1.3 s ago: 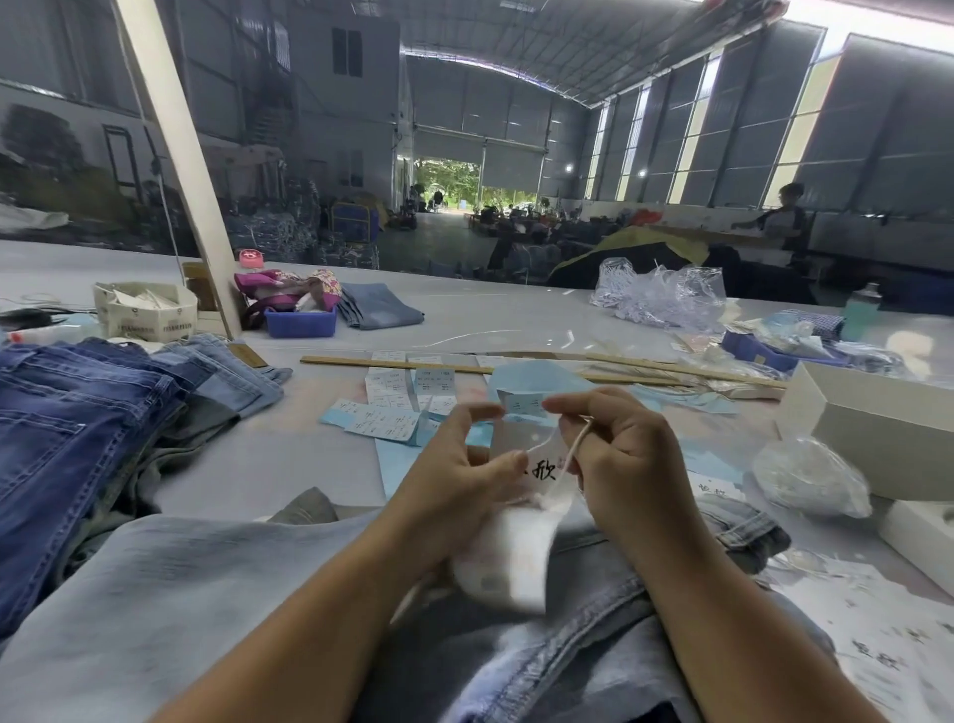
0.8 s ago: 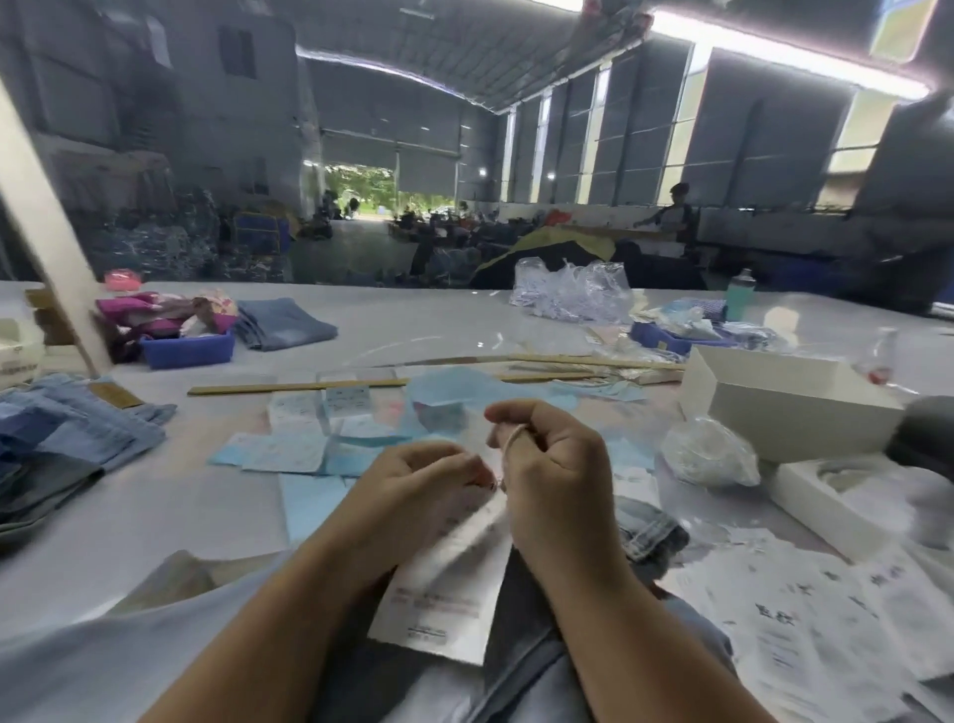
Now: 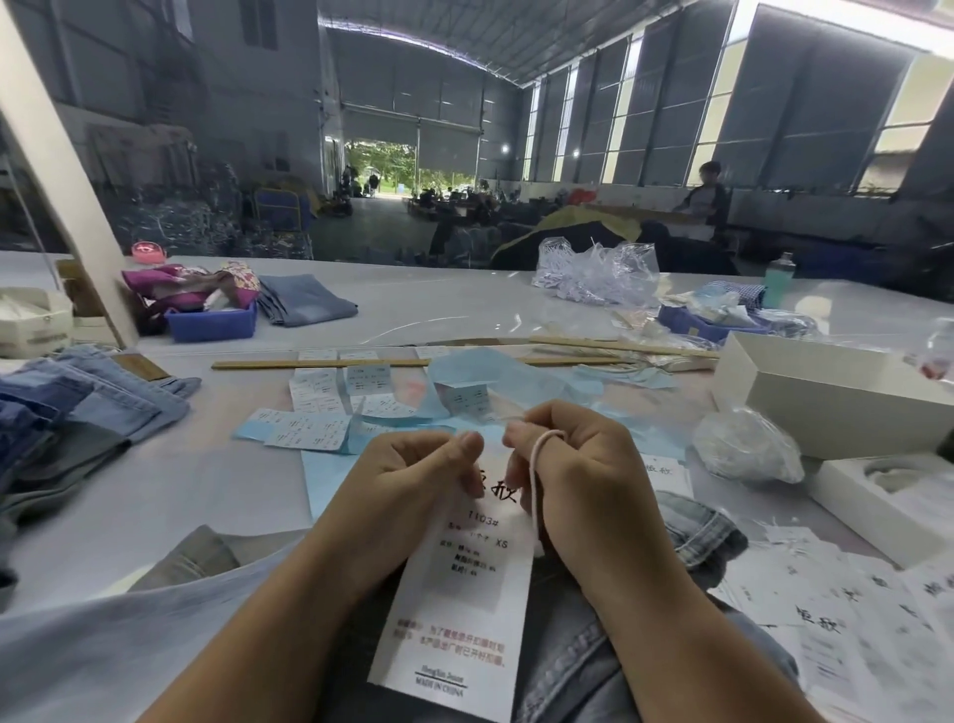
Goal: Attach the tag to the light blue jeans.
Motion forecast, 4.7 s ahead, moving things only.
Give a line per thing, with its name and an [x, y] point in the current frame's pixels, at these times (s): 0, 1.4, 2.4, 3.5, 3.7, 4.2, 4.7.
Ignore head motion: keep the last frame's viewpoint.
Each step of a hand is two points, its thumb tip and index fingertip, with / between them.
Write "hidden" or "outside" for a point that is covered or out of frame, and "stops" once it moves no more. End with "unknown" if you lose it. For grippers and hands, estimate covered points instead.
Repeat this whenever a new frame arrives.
white paper hang tag: [465, 578] [466, 571] [496, 585] [573, 623] [674, 643] [835, 704] [865, 709]
white tag string: [537, 462] [497, 461] [496, 470] [647, 448] [745, 457] [866, 471] outside
left hand: [490, 430]/[482, 494] [472, 454]/[481, 418] [469, 434]/[492, 437] [539, 394]/[558, 418] [640, 408]/[663, 440] [827, 416]/[859, 446] [810, 434]/[796, 463]
right hand: [512, 420]/[506, 460] [490, 454]/[518, 515] [487, 457]/[494, 501] [610, 443]/[560, 473] [729, 404]/[666, 485] [865, 489]/[845, 489] outside

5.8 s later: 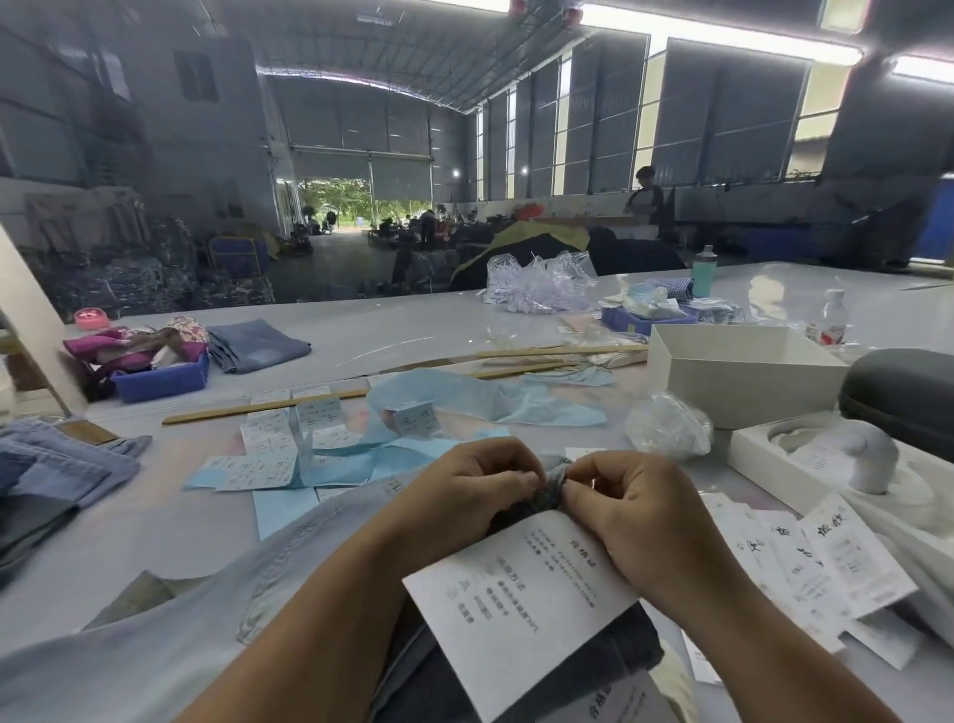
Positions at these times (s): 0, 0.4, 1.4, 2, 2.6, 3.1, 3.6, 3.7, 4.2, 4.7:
white paper hang tag: [519, 604] [505, 604] [548, 549] [511, 575] [493, 578] stops
white tag string: hidden hidden [512, 445] [494, 456] [502, 428] [501, 433] hidden hidden hidden hidden
light blue jeans: [276, 604] [273, 595] [250, 619] stops
left hand: [546, 479]/[546, 490] [551, 488]/[556, 484] [500, 437]/[491, 437] [489, 431]/[488, 440] [463, 408]/[467, 416] [491, 422]/[489, 434] [509, 431]/[510, 437] [506, 428]/[509, 436] [514, 440]/[514, 438] [502, 443]/[510, 436]
right hand: [556, 477]/[547, 500] [543, 483]/[531, 498] [624, 436]/[598, 439] [548, 420]/[501, 394] [533, 453]/[489, 424] [507, 429]/[508, 421] [504, 433]/[489, 441] [504, 429]/[490, 440] [518, 429]/[510, 437] [513, 433]/[501, 445]

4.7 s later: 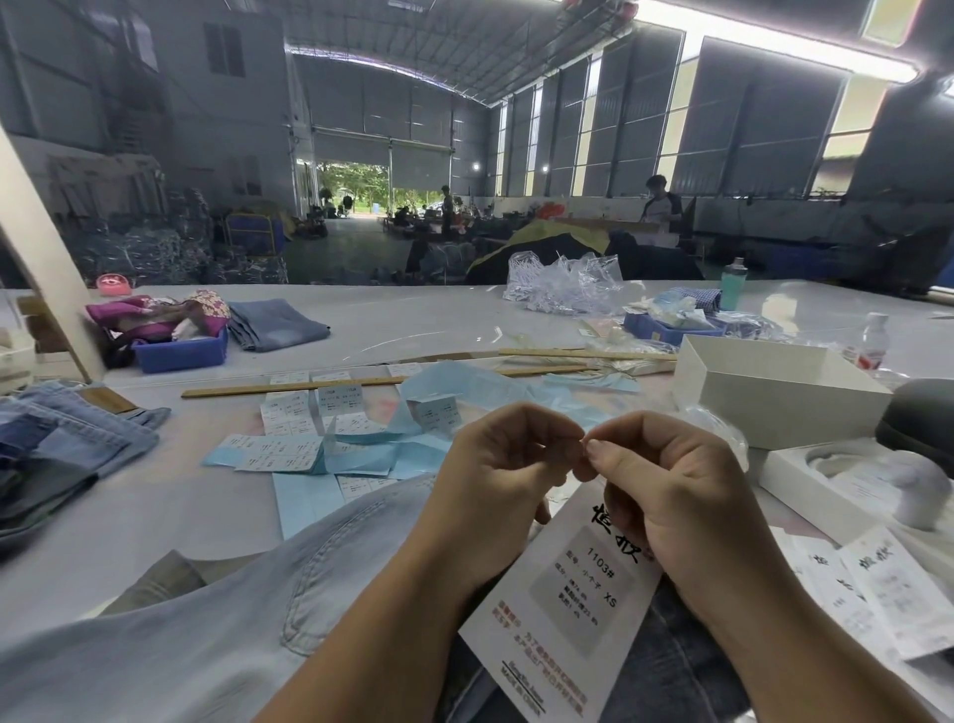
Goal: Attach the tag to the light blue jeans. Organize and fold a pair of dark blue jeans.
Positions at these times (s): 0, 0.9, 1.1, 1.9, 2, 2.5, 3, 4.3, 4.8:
white paper hang tag: [571, 599] [574, 602] [571, 605] [575, 625] [573, 628] [628, 641] hidden hidden hidden
light blue jeans: [291, 619] [291, 619] [291, 619] [291, 619] [291, 619] [229, 655] [270, 657] stops
dark blue jeans with white stitching: [21, 444] [21, 444] [21, 444] [21, 444] [21, 444] [21, 444] [21, 444] outside outside
left hand: [570, 451]/[582, 445] [579, 459]/[588, 445] [577, 457]/[579, 439] [577, 469]/[592, 430] [571, 473]/[589, 426] [549, 486]/[555, 464] [209, 562]/[183, 550] outside outside
right hand: [587, 442]/[578, 454] [587, 445]/[579, 465] [585, 456]/[580, 478] [592, 474]/[579, 488] [597, 476]/[577, 492] [565, 475]/[561, 495] [205, 544]/[217, 534] outside outside

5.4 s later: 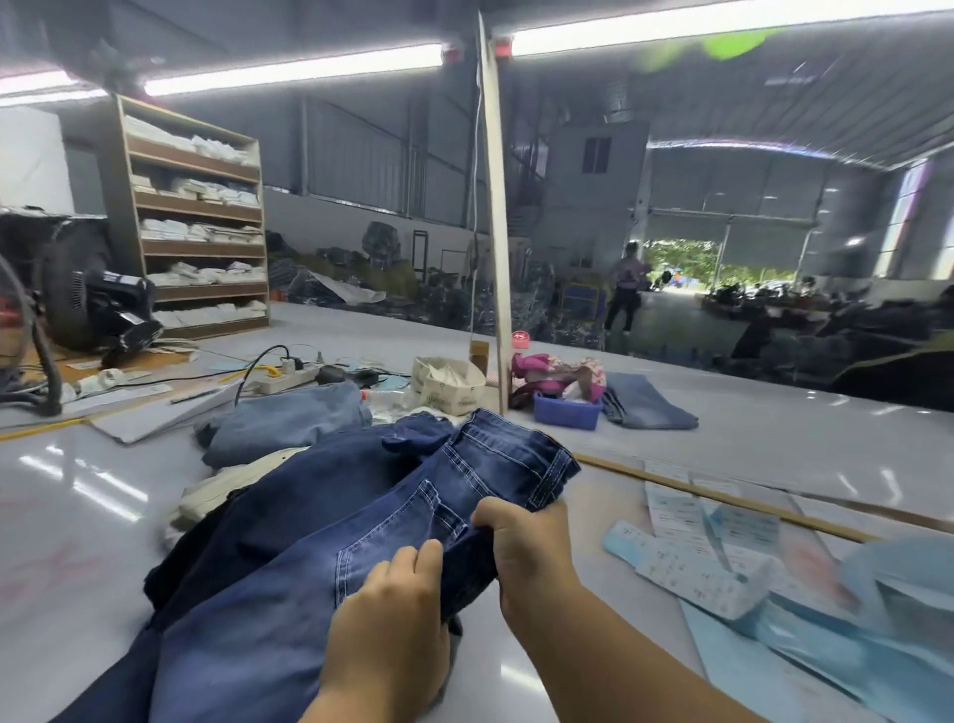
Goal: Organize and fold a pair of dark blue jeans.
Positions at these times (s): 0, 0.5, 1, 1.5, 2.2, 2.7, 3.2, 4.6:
dark blue jeans with white stitching: [365, 574] [694, 608] hidden hidden hidden hidden hidden hidden
left hand: [459, 621]/[435, 541] [538, 646]/[565, 612] outside [792, 648]/[876, 697] outside unknown
right hand: [474, 522]/[491, 488] [686, 445]/[706, 444] unknown

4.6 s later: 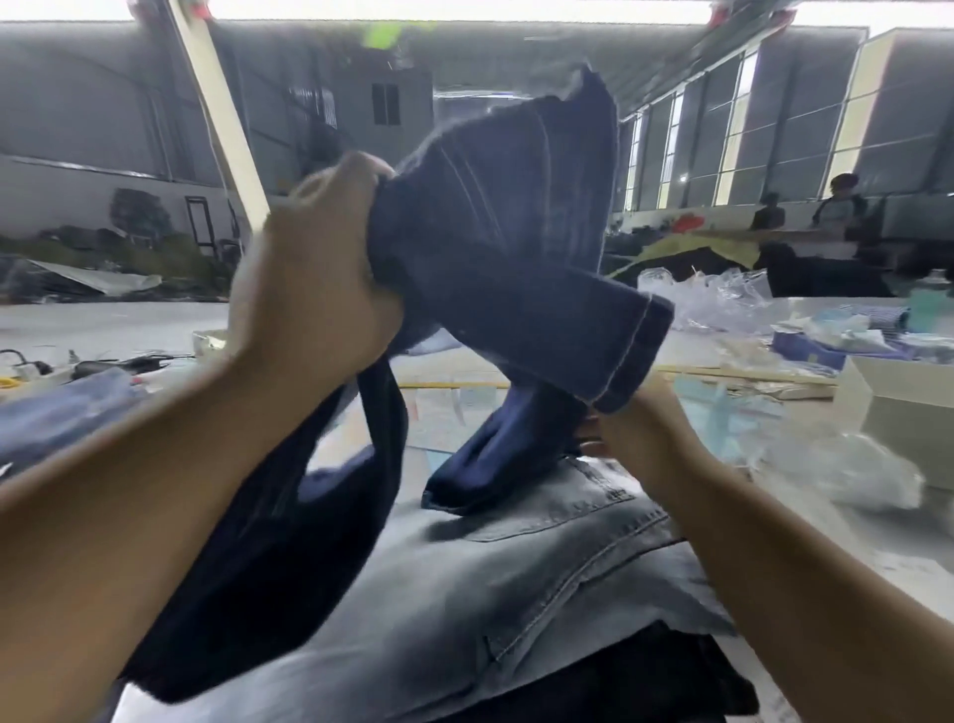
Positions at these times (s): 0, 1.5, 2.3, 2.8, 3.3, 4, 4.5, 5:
dark blue jeans with white stitching: [462, 306] [470, 405] [503, 486] [526, 460] [575, 462] [631, 496] [605, 495] [596, 528]
left hand: [389, 260]/[390, 208] [408, 386]/[409, 361] [506, 422]/[477, 399] [501, 371]/[475, 383] [569, 342]/[532, 361] [662, 396]/[628, 419] [643, 341]/[617, 364] [679, 379]/[672, 431]
right hand: [573, 384]/[570, 399] [659, 329]/[686, 273] [602, 471]/[607, 449] [664, 450]/[656, 346] [757, 375]/[727, 316] [819, 414]/[790, 374] [730, 440]/[762, 466] [747, 467]/[773, 443]

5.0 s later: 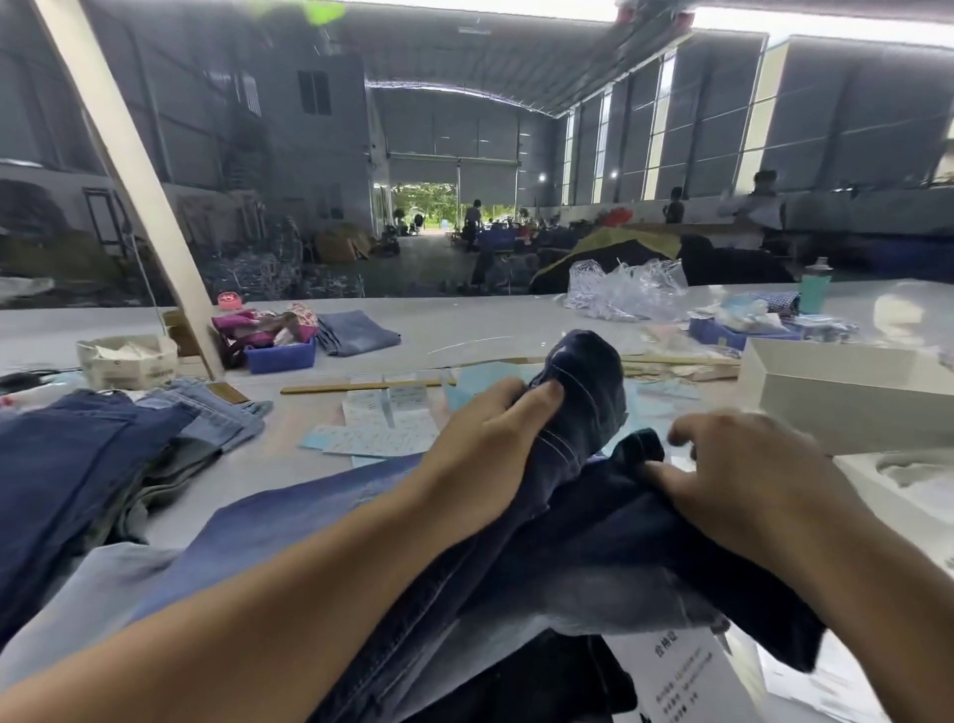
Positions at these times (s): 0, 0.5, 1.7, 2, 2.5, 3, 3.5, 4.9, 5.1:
dark blue jeans with white stitching: [492, 529] [506, 557] [410, 514] [415, 535] [481, 573] [467, 567] [476, 561] [625, 551] [635, 546]
left hand: [561, 372]/[561, 424] [647, 386]/[629, 457] [534, 430]/[534, 475] [549, 443]/[540, 480] [545, 457]/[545, 426] [494, 424]/[512, 430] [492, 434]/[509, 431] [691, 437]/[658, 446] [702, 453]/[671, 464]
right hand: [636, 454]/[662, 428] [648, 495]/[636, 513] [519, 352]/[530, 425] [566, 413]/[561, 436] [563, 459]/[514, 437] [572, 469]/[511, 444] [578, 489]/[513, 456] [679, 473]/[663, 479] [703, 492]/[669, 482]

